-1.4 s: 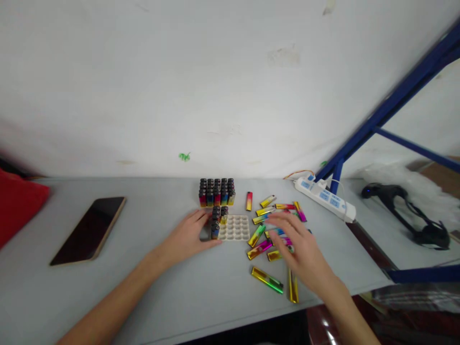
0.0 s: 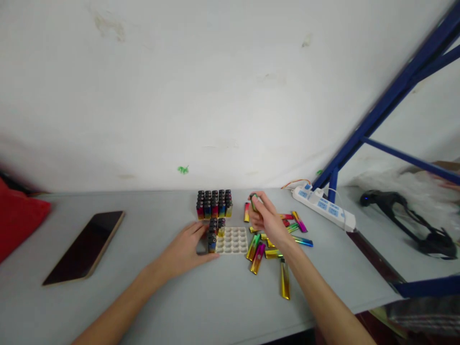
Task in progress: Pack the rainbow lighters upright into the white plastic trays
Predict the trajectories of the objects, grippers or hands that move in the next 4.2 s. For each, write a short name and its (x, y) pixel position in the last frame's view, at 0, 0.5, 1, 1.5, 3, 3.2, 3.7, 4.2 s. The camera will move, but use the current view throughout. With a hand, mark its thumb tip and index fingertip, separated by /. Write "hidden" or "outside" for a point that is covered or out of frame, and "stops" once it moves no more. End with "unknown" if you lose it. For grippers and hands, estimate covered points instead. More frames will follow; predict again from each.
green and gold lighter: (254, 203) (256, 216) (243, 214) (225, 233) (221, 233) stops
gold metallic lighter: (285, 280) (285, 280) (285, 280) (285, 280) (285, 231) (266, 211) (254, 216) (247, 214)
right hand: (250, 196)/(250, 205) (244, 212)/(253, 226) (237, 214)/(241, 227) (220, 238)/(227, 239) (278, 232)/(278, 239) (255, 206)/(263, 224) (243, 213)/(251, 227) (240, 214)/(243, 225)

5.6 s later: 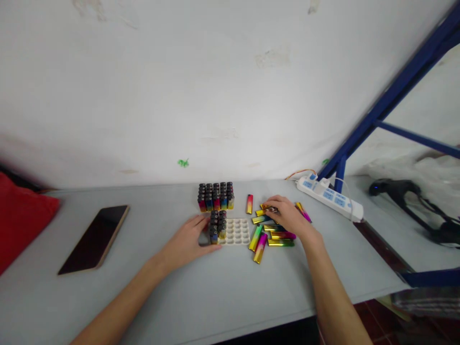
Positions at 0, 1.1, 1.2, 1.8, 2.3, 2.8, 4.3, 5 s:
gold and silver lighter: (264, 211) (257, 210) (255, 209) (254, 212) (254, 215) (236, 220) (221, 235) (221, 235)
right hand: (266, 211)/(261, 207) (252, 197)/(255, 210) (251, 197)/(250, 207) unknown

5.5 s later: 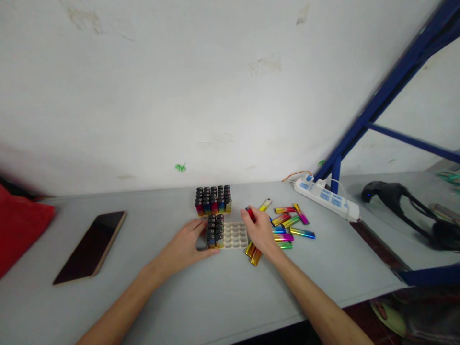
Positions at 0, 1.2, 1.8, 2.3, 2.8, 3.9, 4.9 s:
red and gold lighter: (251, 214) (228, 220) (228, 220) (228, 220) (228, 220) (228, 220) hidden
gold and silver lighter: (264, 205) (264, 206) (256, 203) (254, 212) (252, 214) (231, 224) (228, 225)
blue and gold lighter: (268, 220) (268, 220) (268, 220) (268, 220) (268, 220) (268, 220) (259, 208)
right hand: (240, 209)/(249, 222) (256, 200)/(256, 198) (250, 195)/(250, 198) (244, 208)/(254, 224) (240, 209)/(252, 224) (228, 225)/(234, 231) (260, 213)/(259, 213)

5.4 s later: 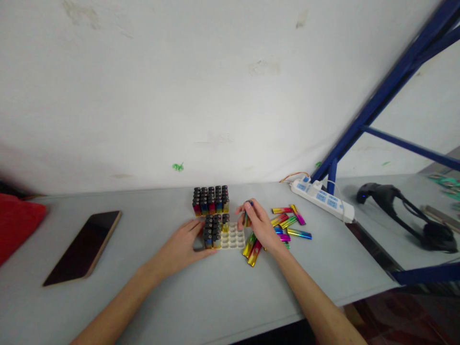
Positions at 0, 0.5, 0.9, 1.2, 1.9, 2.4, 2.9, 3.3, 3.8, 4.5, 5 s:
blue and gold lighter: (247, 215) (249, 217) (241, 214) (233, 225) (225, 228) (225, 228) (225, 228) (225, 228) (225, 228) hidden hidden
red and gold lighter: (282, 210) (282, 210) (282, 210) (282, 210) (277, 208) (269, 212) (256, 204) (257, 202) (252, 211) (228, 231) (224, 234)
right hand: (244, 202)/(241, 212) (238, 214)/(247, 228) (233, 213)/(238, 224) (226, 225)/(239, 234) (264, 203)/(263, 206) (270, 211)/(268, 211) (251, 202)/(251, 203) (250, 198)/(252, 213) (242, 207)/(250, 220) (223, 235)/(232, 241) (244, 212)/(250, 221)

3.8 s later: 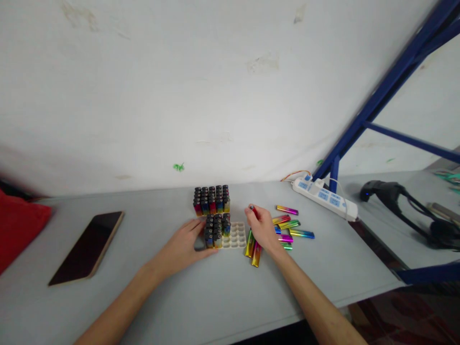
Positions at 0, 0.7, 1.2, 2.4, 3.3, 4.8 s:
red and gold lighter: (253, 211) (230, 231) (226, 234) (226, 234) (226, 234) hidden
magenta and gold lighter: (287, 210) (287, 210) (287, 210) (260, 208) (243, 222) (227, 238)
right hand: (243, 206)/(251, 220) (225, 234)/(234, 240) (246, 211)/(251, 220) (260, 197)/(256, 200) (240, 207)/(239, 229) (223, 248)/(235, 248)

